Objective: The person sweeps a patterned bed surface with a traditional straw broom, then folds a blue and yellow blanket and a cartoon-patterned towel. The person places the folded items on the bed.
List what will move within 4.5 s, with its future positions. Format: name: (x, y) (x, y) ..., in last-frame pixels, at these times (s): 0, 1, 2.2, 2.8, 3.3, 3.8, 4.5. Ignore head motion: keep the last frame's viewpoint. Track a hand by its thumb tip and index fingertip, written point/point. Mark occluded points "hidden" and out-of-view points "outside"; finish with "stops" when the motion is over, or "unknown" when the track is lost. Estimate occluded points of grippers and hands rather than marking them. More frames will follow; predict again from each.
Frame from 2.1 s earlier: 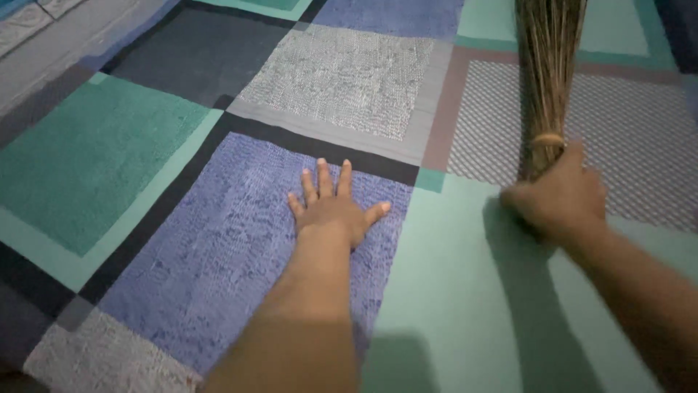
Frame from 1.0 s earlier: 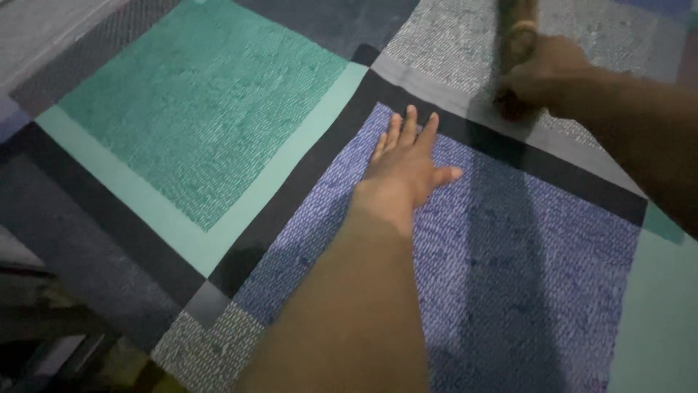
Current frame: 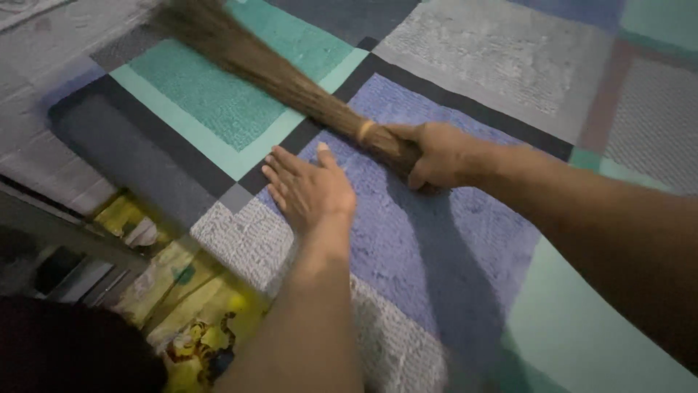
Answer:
straw hand broom: (292, 90) (459, 100) outside outside outside outside outside
left hand: (323, 144)/(271, 147) (502, 151)/(444, 111) outside outside outside outside outside
right hand: (413, 185)/(385, 125) (540, 234)/(521, 169) outside outside outside outside outside

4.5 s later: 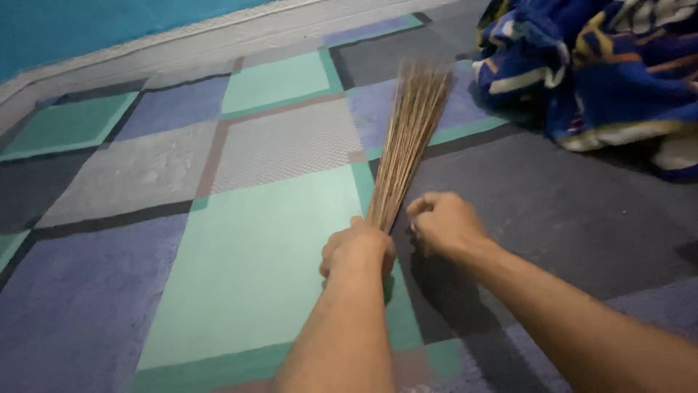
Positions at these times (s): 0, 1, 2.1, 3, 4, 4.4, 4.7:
straw hand broom: (394, 180) (437, 229) (274, 206) (356, 127) (315, 156) (233, 219) (185, 257)
left hand: (382, 261)/(359, 235) (321, 290)/(320, 270) (259, 277)/(266, 275) (366, 197)/(340, 189) (300, 251)/(273, 243) (252, 312)/(222, 313) (238, 335)/(209, 334)
right hand: (423, 220)/(412, 212) (380, 266)/(372, 251) (269, 231)/(264, 189) (389, 163)/(400, 149) (340, 208)/(352, 179) (289, 279)/(282, 228) (266, 308)/(244, 255)

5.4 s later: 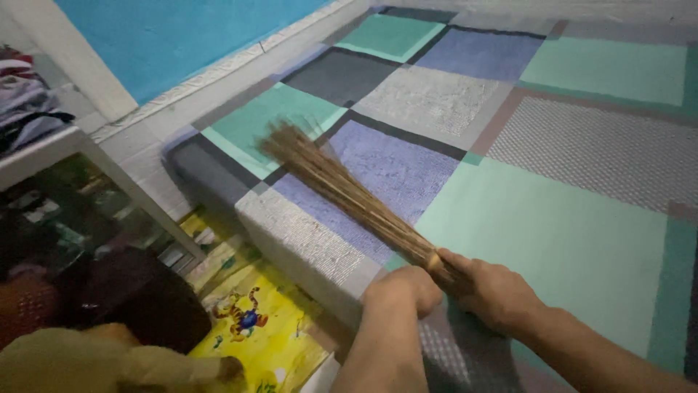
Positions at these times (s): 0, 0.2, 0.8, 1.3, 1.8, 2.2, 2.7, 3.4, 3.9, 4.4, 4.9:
straw hand broom: (369, 210) (363, 222) (327, 307) (502, 321) outside outside outside (541, 241) (429, 140) (408, 124) (408, 124)
left hand: (423, 293)/(418, 286) (433, 322)/(426, 314) (427, 316)/(421, 311) (489, 299)/(474, 276) outside outside outside outside (595, 178)/(499, 183) (576, 166)/(511, 156) outside
right hand: (460, 295)/(444, 246) (467, 313)/(446, 263) (495, 386)/(459, 326) outside/(678, 379) outside unknown

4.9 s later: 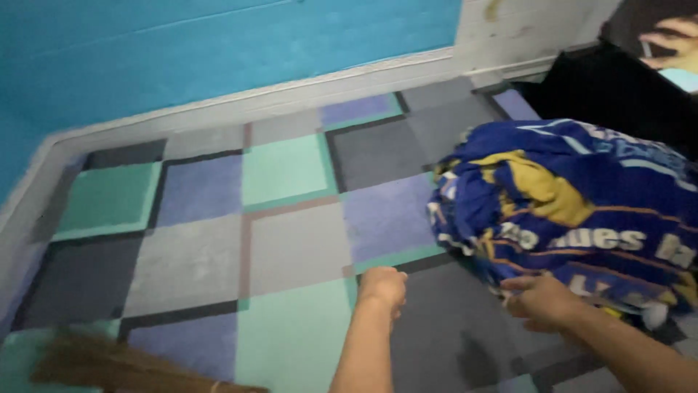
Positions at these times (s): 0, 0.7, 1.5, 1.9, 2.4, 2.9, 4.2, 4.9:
navy and yellow lettered blanket: (573, 207) (573, 207) (573, 207) (573, 207) (550, 195) (543, 195) (308, 190) (241, 291)
pale blue cartoon bear towel: hidden hidden hidden hidden hidden hidden (439, 204) (423, 292)
left hand: (405, 276)/(406, 291) (494, 268)/(494, 264) (530, 256)/(532, 263) (528, 258)/(520, 258) (549, 215)/(506, 235) (511, 198)/(489, 211) (148, 151)/(153, 180) (268, 153)/(250, 157)
right hand: (507, 309)/(501, 288) (624, 248)/(626, 254) (594, 231)/(603, 263) (592, 248)/(600, 254) (571, 222)/(555, 227) (568, 219)/(533, 232) (291, 131)/(276, 161) (333, 180)/(320, 196)

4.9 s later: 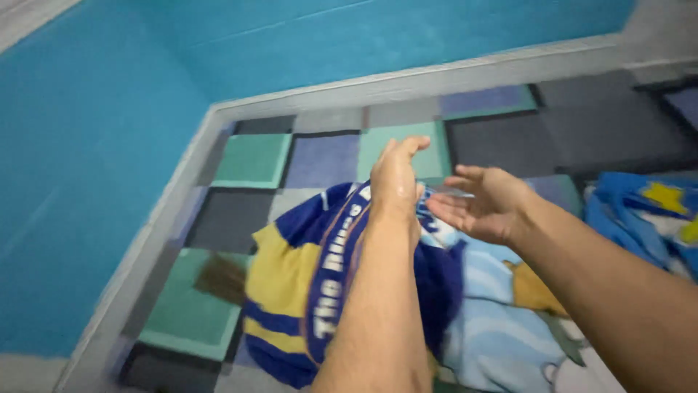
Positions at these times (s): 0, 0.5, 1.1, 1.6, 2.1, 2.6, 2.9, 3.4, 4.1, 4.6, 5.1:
bright blue blanket with yellow stars: (651, 218) (651, 218) (651, 218) outside outside outside outside outside outside outside outside
left hand: (423, 139)/(397, 139) (604, 239)/(603, 244) (669, 285)/(669, 292) outside/(671, 300) (682, 243)/(667, 234) (648, 163)/(634, 173) (575, 108)/(564, 118) (686, 151)/(654, 137) outside outside outside
right hand: (465, 171)/(445, 183) outside/(686, 313) outside outside/(690, 296) (693, 257)/(663, 236) (668, 252)/(655, 256) (652, 205)/(635, 203) (673, 114)/(640, 143) outside outside outside

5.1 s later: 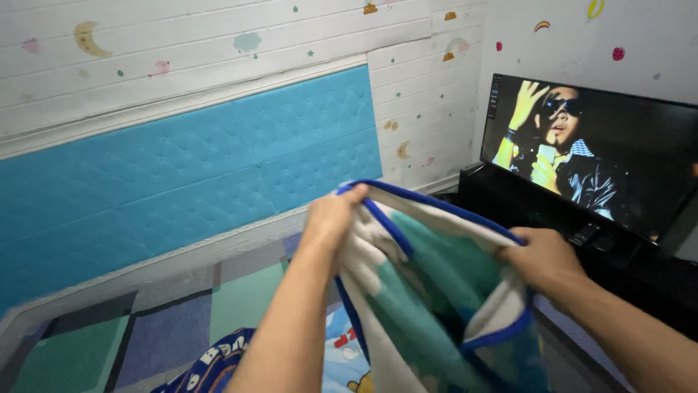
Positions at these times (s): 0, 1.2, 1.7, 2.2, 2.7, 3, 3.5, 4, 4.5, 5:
bright blue blanket with yellow stars: (447, 311) (478, 328) (492, 325) (494, 367) (510, 315) (504, 324) (444, 301) (437, 348) (342, 342) (252, 381)
left hand: (365, 189)/(367, 204) (403, 249)/(397, 243) (441, 325)/(425, 307) (465, 273)/(448, 264) (417, 348)/(397, 333) (330, 340)/(322, 337) (250, 229)/(247, 212) (417, 271)/(377, 243) (200, 225)/(197, 233) (103, 255)/(114, 259)
right hand: (504, 254)/(499, 250) (477, 236)/(489, 201) (484, 213)/(478, 220) (461, 290)/(451, 273) (540, 163)/(537, 167) (570, 137)/(571, 135) (515, 122)/(507, 122) (375, 224)/(369, 223) (327, 268)/(328, 250) (202, 307)/(216, 286)

